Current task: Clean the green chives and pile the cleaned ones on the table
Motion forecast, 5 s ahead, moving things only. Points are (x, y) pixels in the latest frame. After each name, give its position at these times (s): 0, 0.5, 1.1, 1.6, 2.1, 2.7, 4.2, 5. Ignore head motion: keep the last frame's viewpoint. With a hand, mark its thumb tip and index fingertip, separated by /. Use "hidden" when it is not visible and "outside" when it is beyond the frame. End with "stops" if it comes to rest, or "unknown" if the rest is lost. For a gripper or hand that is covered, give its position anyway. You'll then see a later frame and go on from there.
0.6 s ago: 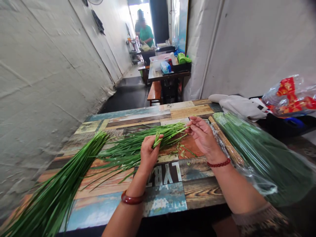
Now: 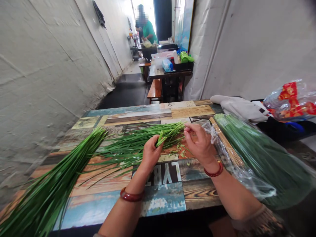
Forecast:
left hand: (163, 140)/(163, 144) (163, 142)/(163, 146) (158, 141)/(159, 142) (155, 146)/(160, 140) (156, 144)/(163, 137) (160, 146)/(165, 145) (162, 143)/(165, 144) (163, 143)/(165, 144)
right hand: (188, 133)/(186, 126) (186, 129)/(188, 119) (192, 130)/(190, 122) (185, 131)/(184, 128) (175, 139)/(174, 141) (171, 139)/(171, 143) (183, 130)/(183, 134) (176, 145)/(174, 145)

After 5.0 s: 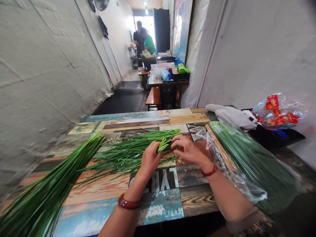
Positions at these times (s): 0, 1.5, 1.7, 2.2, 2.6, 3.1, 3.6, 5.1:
left hand: (161, 148)/(163, 149) (166, 148)/(168, 146) (168, 150)/(169, 149) (165, 147)/(164, 152) (167, 149)/(166, 153) (167, 149)/(166, 153) (167, 150)/(165, 155) (167, 152)/(167, 155)
right hand: (174, 150)/(172, 150) (178, 141)/(176, 141) (176, 143)/(174, 142) (183, 134)/(181, 136) (174, 143)/(174, 137) (176, 143)/(173, 138) (180, 138)/(179, 135) (172, 147)/(170, 137)

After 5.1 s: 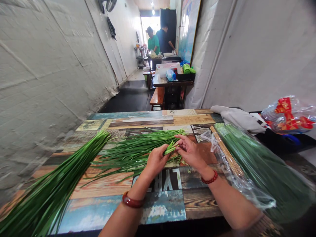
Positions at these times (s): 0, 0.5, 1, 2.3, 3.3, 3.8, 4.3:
bunch of green chives: (136, 165) (134, 165) (135, 166) (135, 164) (138, 166) (142, 165) (153, 142)
left hand: (171, 152)/(171, 155) (168, 156)/(169, 153) (168, 156)/(169, 153) (166, 154)/(169, 151) (168, 153)/(170, 147) (172, 155)/(174, 140) (133, 146)/(137, 136)
right hand: (176, 148)/(175, 137) (183, 141)/(181, 133) (171, 156)/(166, 146) (189, 137)/(182, 129) (177, 151)/(177, 135) (176, 154)/(167, 144) unknown

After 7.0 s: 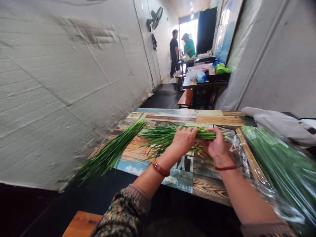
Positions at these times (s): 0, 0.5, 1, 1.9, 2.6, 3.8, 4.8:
bunch of green chives: (179, 136) (168, 138) (112, 141) (120, 142) hidden hidden hidden
left hand: (197, 140)/(198, 131) (186, 137)/(187, 136) (131, 127)/(131, 125) (143, 128)/(139, 121) (181, 131)/(183, 131) (182, 133)/(183, 134) (183, 132)/(184, 133)
right hand: (216, 128)/(209, 131) (208, 128)/(199, 131) (200, 133)/(192, 134) (216, 125)/(208, 126) (207, 127)/(202, 127) (203, 128)/(197, 130) (198, 130)/(194, 130)

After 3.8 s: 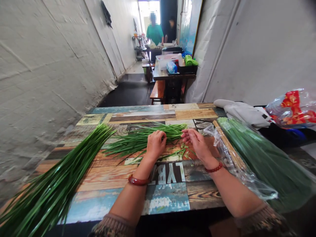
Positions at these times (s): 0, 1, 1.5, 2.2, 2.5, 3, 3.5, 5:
left hand: (165, 138)/(166, 138) (165, 137)/(167, 138) (171, 138)/(173, 133) (155, 128)/(152, 122) (143, 128)/(138, 123) (153, 129)/(151, 121) (171, 138)/(176, 130) (171, 139)/(169, 138)
right hand: (190, 131)/(183, 132) (185, 134)/(179, 133) (179, 139)/(177, 134) (189, 131)/(188, 127) (190, 131)/(188, 129) (189, 137)/(187, 136) (183, 138)/(181, 138) (181, 141)/(181, 140)

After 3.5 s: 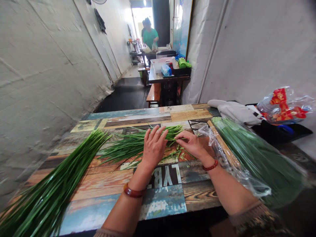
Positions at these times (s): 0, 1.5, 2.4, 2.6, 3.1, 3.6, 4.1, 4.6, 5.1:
left hand: (165, 141)/(170, 132) (166, 142)/(164, 141) (168, 140)/(164, 137) (169, 142)/(166, 138) (172, 145)/(168, 139) (167, 142)/(167, 139) (168, 141)/(167, 144) (171, 145)/(170, 149) (165, 142)/(163, 146)
right hand: (178, 139)/(176, 140) (175, 142)/(175, 142) (182, 134)/(184, 132) (176, 138)/(177, 130) (173, 144)/(173, 132) (185, 133)/(185, 126) (177, 144)/(176, 144) (176, 140)/(178, 128) (187, 131)/(191, 121)

